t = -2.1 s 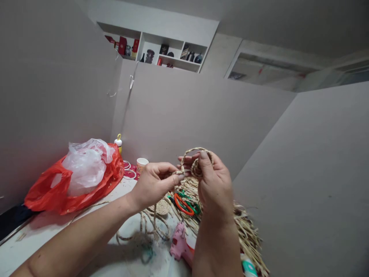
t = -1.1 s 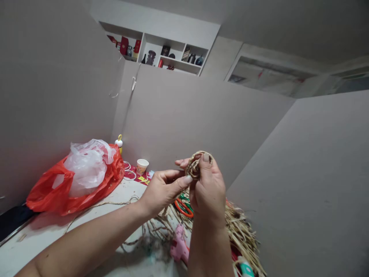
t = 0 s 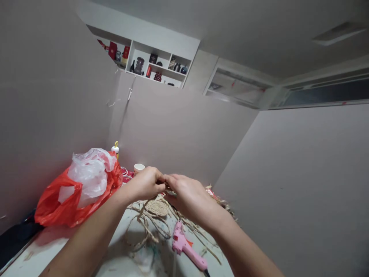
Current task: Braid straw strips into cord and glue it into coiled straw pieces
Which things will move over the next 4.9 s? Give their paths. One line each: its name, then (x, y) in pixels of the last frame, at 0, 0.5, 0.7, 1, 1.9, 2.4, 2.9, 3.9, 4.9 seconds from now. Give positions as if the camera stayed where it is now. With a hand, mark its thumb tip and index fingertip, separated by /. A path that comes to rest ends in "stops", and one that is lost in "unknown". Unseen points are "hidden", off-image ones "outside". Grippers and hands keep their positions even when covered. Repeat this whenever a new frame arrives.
braided straw cord: (168, 189) (171, 186) (173, 183) (172, 175) (187, 176) (189, 173) (187, 173) (161, 153) (170, 178)
left hand: (163, 188)/(160, 195) (170, 193)/(168, 187) (173, 192)/(165, 190) (169, 182)/(162, 188) (180, 181)/(178, 187) (180, 186)/(182, 194) (185, 177)/(184, 184) (159, 154)/(161, 159) (169, 178)/(169, 185)
right hand: (169, 193)/(164, 188) (168, 190)/(171, 197) (169, 184)/(169, 190) (168, 174)/(169, 181) (187, 168)/(183, 166) (192, 164)/(190, 167) (192, 165)/(189, 168) (171, 179)/(170, 179) (176, 180)/(170, 175)

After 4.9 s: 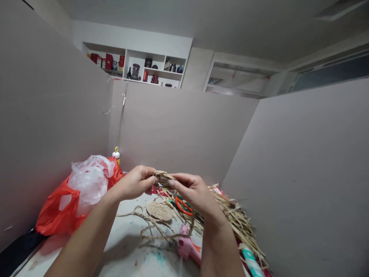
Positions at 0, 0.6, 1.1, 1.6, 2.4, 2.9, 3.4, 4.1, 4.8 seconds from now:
braided straw cord: (163, 178) (156, 165) (141, 158) (106, 146) (94, 141) (149, 163) (159, 166) (142, 156) (152, 171)
left hand: (162, 178)/(163, 186) (168, 164)/(174, 163) (146, 154)/(153, 156) (114, 139)/(121, 144) (100, 136)/(109, 142) (158, 170)/(158, 169) (157, 163)/(163, 170) (142, 152)/(142, 155) (161, 164)/(163, 167)
right hand: (169, 180)/(164, 176) (166, 171)/(159, 171) (156, 182)/(158, 178) (165, 188)/(162, 186) (162, 147)/(162, 146) (163, 168)/(162, 165) (164, 162)/(164, 163) (176, 180)/(169, 174) (166, 168)/(165, 169)

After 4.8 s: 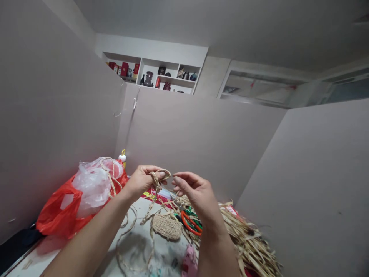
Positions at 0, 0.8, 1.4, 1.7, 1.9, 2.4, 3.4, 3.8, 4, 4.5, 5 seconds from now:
braided straw cord: (158, 179) (190, 190) (169, 185) (170, 187) (169, 184) (174, 179) stops
left hand: (167, 173)/(170, 176) (153, 171)/(155, 162) (171, 179)/(166, 182) (173, 179)/(170, 183) (171, 175)/(167, 180) (170, 177)/(170, 176) (174, 181)/(174, 184) (171, 180)/(172, 184) (168, 179)/(172, 181) (171, 179)/(174, 181) (173, 181)/(177, 181)
right hand: (174, 178)/(172, 179) (194, 176)/(194, 178) (170, 190)/(171, 188) (168, 192)/(171, 195) (170, 189)/(170, 188) (177, 182)/(178, 181) (176, 181)/(177, 182) (173, 185)/(173, 187) (174, 183)/(174, 183) (174, 183)/(175, 183) (171, 185)/(173, 185)

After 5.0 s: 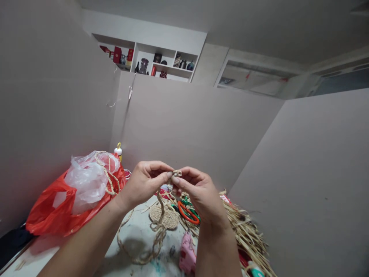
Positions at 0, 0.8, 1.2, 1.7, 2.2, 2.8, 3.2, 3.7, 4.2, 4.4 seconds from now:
braided straw cord: (175, 174) (175, 177) (178, 177) (178, 173) (182, 180) (181, 172) (178, 173) (179, 174) (179, 175) (182, 176)
left hand: (174, 176)/(178, 176) (177, 179)/(180, 174) (177, 177)/(180, 174) (173, 172)/(176, 170) (181, 178)/(182, 177) (180, 174)/(180, 173) (175, 173)/(175, 173) (179, 178)/(176, 180) (179, 177)/(177, 179) (180, 181)/(181, 181)
right hand: (172, 180)/(173, 179) (179, 174)/(179, 177) (182, 173)/(182, 177) (184, 179)/(182, 163) (189, 180)/(189, 176) (181, 173)/(180, 172) (184, 173)/(182, 174) (182, 177)/(180, 177) (186, 172)/(181, 173) (187, 172)/(184, 175)

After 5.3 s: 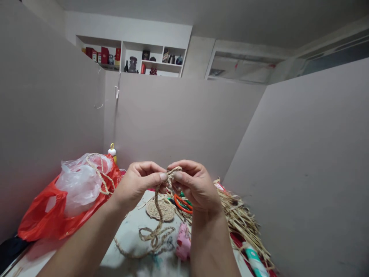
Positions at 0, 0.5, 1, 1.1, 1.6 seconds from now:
right hand: (173, 174)/(171, 169) (177, 166)/(174, 174) (180, 159)/(181, 174) (182, 157)/(178, 172) (174, 163)/(175, 174)

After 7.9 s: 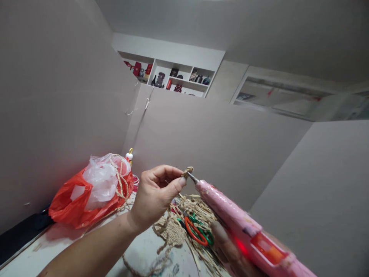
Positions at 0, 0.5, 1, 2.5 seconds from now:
braided straw cord: (187, 172) (188, 172) (180, 167) (199, 190)
pink hot glue gun: hidden (240, 227) (221, 195) (197, 260)
left hand: (187, 179)/(185, 179) (188, 178)/(187, 178) (180, 173)/(176, 172) (202, 198)/(196, 196)

